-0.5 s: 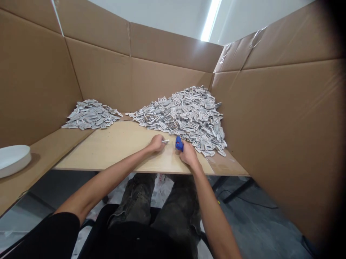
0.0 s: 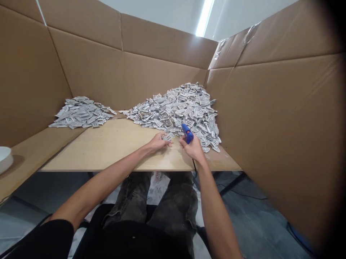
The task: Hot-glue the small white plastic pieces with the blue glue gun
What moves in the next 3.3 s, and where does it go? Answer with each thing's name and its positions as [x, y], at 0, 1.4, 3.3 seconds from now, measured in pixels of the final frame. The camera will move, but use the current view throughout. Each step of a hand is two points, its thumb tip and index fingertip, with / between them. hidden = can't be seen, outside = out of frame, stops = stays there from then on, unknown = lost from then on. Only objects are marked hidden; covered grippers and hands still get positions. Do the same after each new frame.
blue glue gun: [187, 133] [179, 134] [178, 131]
left hand: [173, 144]/[172, 139] [174, 150]/[176, 149] [169, 138]/[165, 132]

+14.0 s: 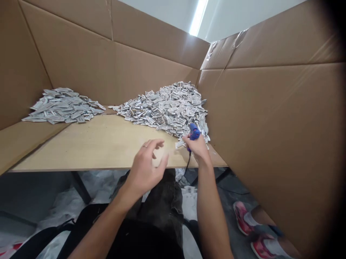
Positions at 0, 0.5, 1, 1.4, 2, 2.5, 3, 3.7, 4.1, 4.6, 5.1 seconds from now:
blue glue gun: [194, 132] [162, 138] [156, 144] [164, 136] [152, 140] [159, 138] [157, 141] [156, 143] [155, 143] [152, 145] [145, 147]
small white plastic piece: [180, 144] [141, 140] [143, 143] [144, 144] [142, 146] [140, 143] [139, 143] [138, 143] [138, 143] [136, 142] [137, 141]
left hand: [163, 157]/[165, 146] [144, 146]/[145, 140] [148, 149]/[146, 142] [152, 150]/[147, 141] [151, 150]/[147, 141] [144, 141]/[142, 143] [143, 142]/[140, 140] [143, 142]/[140, 141] [144, 144]/[141, 141] [143, 144]/[138, 139] [142, 146]/[138, 139]
right hand: [182, 139]/[185, 139] [156, 144]/[158, 143] [155, 153]/[154, 149] [154, 142]/[155, 140] [146, 144]/[150, 147] [153, 140]/[151, 146] [152, 144]/[153, 151] [150, 145]/[153, 153] [149, 145]/[152, 153] [145, 147]/[150, 158] [142, 151]/[147, 152]

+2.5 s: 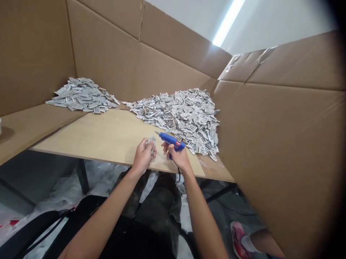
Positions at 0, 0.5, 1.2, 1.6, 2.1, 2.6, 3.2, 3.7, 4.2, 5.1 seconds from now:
blue glue gun: [172, 141] [169, 144] [168, 145] [167, 145] [164, 146] [157, 147] [178, 146] [176, 146] [169, 151] [181, 146]
small white plastic piece: [152, 142] [150, 142] [150, 142] [150, 142] [148, 141] [149, 140] [159, 147] [159, 149] [157, 148] [115, 102]
left hand: [156, 141]/[154, 143] [156, 142]/[152, 139] [155, 142]/[152, 140] [155, 144]/[153, 140] [154, 144]/[150, 138] [153, 146]/[150, 138] [162, 144]/[159, 148] [162, 145]/[159, 149] [161, 145]/[157, 149] [127, 110]/[126, 108]
right hand: [167, 142]/[162, 147] [165, 145]/[163, 153] [163, 147]/[163, 154] [162, 146]/[162, 155] [157, 148]/[159, 159] [154, 151]/[158, 153] [172, 149]/[177, 159] [171, 150]/[177, 161] [164, 154]/[172, 159] [176, 148]/[178, 154]

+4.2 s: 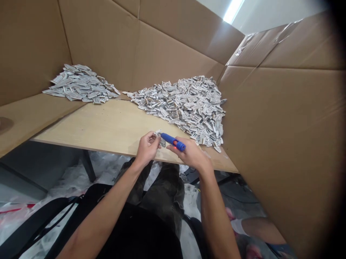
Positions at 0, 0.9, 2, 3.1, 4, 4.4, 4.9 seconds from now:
blue glue gun: [173, 142] [186, 137] [201, 135] [190, 136] [185, 133] [185, 133] [181, 134]
small white plastic piece: [161, 139] [115, 91] hidden hidden hidden hidden hidden
left hand: [165, 136]/[160, 140] [128, 100]/[127, 97] [176, 133]/[173, 131] [178, 132]/[173, 132] [178, 144]/[181, 138] [178, 146]/[179, 140] [178, 145]/[179, 141]
right hand: [169, 145]/[176, 150] [180, 139]/[183, 145] [202, 141]/[200, 137] [187, 144]/[187, 141] [182, 138]/[184, 138] [182, 137]/[184, 137] [178, 141]/[180, 139]

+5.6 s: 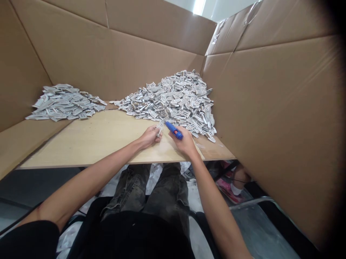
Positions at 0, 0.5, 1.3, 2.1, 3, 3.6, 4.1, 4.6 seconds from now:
blue glue gun: [174, 130] [170, 133] [169, 134] [177, 131] [174, 133] [178, 125] [187, 124] [182, 125]
small white plastic piece: [159, 128] [159, 129] [160, 130] [161, 132] [162, 134] [159, 127] [125, 111] [86, 92]
right hand: [169, 132]/[173, 135] [165, 136]/[167, 137] [165, 138]/[166, 138] [171, 133]/[177, 140] [168, 135]/[174, 141] [171, 127]/[176, 131] [179, 125]/[184, 134] [175, 126]/[181, 135]

